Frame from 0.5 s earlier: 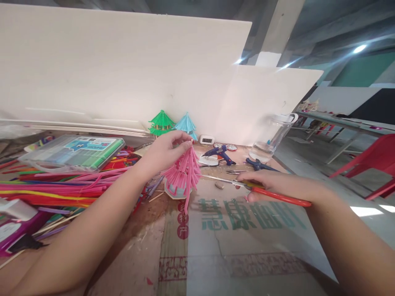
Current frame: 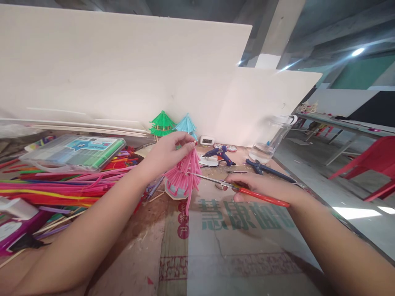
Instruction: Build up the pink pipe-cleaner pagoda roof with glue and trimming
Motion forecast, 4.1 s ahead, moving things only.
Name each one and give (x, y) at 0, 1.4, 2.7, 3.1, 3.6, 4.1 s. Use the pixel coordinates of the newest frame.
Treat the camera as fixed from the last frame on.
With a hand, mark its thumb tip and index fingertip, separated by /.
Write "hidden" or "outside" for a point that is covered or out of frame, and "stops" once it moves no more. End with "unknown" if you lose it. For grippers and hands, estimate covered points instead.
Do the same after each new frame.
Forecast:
red and yellow handled scissors: (241, 188) (228, 190) (229, 184) stops
blue hot glue gun: (218, 153) (218, 153) (218, 153) (218, 153) (218, 153) (224, 144)
short pink pipe cleaner: (189, 197) (184, 199) (162, 218) stops
left hand: (195, 143)/(194, 146) (192, 142)/(193, 145) (188, 141)/(188, 144) (187, 139)/(187, 141) (187, 142)/(186, 146) (186, 143)/(184, 147)
right hand: (231, 199)/(227, 192) (219, 199)/(213, 190) (233, 187)/(225, 179) (227, 170)/(226, 172) (218, 157)/(220, 154) (221, 151)/(221, 152)

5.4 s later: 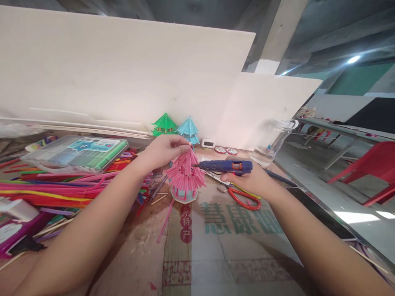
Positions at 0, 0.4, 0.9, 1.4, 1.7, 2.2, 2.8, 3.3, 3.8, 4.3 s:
right hand: (217, 177)/(221, 174) (214, 179)/(222, 175) (215, 179)/(223, 175) (214, 180)/(225, 178) (214, 179)/(223, 176) (215, 179)/(222, 175) (216, 179)/(221, 176) (215, 178)/(220, 176) (215, 179)/(218, 170) (215, 176)/(215, 163)

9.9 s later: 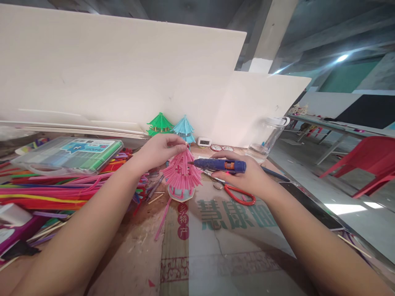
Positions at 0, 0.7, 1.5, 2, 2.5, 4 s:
blue hot glue gun: (222, 165) (221, 166) (222, 168) (232, 145) (217, 155) (219, 153)
short pink pipe cleaner: (163, 219) (163, 219) (163, 219) (163, 219) (163, 219) (194, 159)
right hand: (212, 174)/(210, 158) (211, 176)/(211, 163) (212, 178)/(213, 171) (225, 149)/(230, 149) (216, 161)/(220, 159) (198, 171)/(199, 177)

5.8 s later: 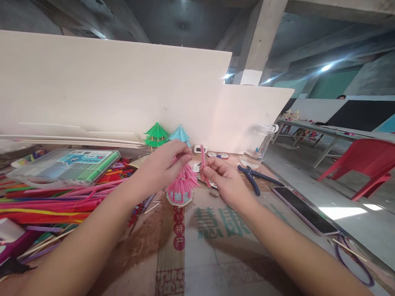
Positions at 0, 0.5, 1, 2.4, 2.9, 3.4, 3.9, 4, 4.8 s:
short pink pipe cleaner: (204, 163) (198, 164) (195, 166) (187, 171) (186, 174) stops
left hand: (190, 155)/(188, 162) (198, 170)/(197, 175) (159, 140)/(161, 128) (182, 155)/(182, 157) (181, 154)/(181, 156) (181, 154)/(181, 156) (182, 154)/(182, 157) (182, 155)/(181, 157) (182, 159)/(182, 160)
right hand: (200, 167)/(201, 172) (199, 169)/(198, 172) (199, 172)/(201, 180) (189, 181)/(191, 187) (187, 183)/(188, 188) (188, 186)/(191, 193) (188, 185)/(190, 192) (189, 187)/(191, 193) (188, 185)/(193, 192)

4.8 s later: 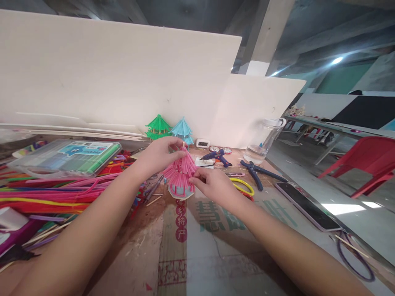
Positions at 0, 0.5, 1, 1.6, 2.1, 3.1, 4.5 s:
pink pipe-cleaner pagoda: (181, 173) (185, 172) (184, 171) (183, 172) (184, 171) (174, 163) (174, 162)
left hand: (185, 152)/(185, 152) (187, 151)/(189, 148) (185, 150)/(179, 156) (191, 157)/(183, 161) (193, 157)/(176, 160) (174, 146)/(166, 142) (176, 138)/(168, 140)
right hand: (191, 178)/(196, 185) (198, 171)/(199, 175) (193, 176)/(198, 179) (192, 178)/(197, 181) (192, 176)/(197, 184) (192, 178)/(194, 181) (197, 177)/(196, 179)

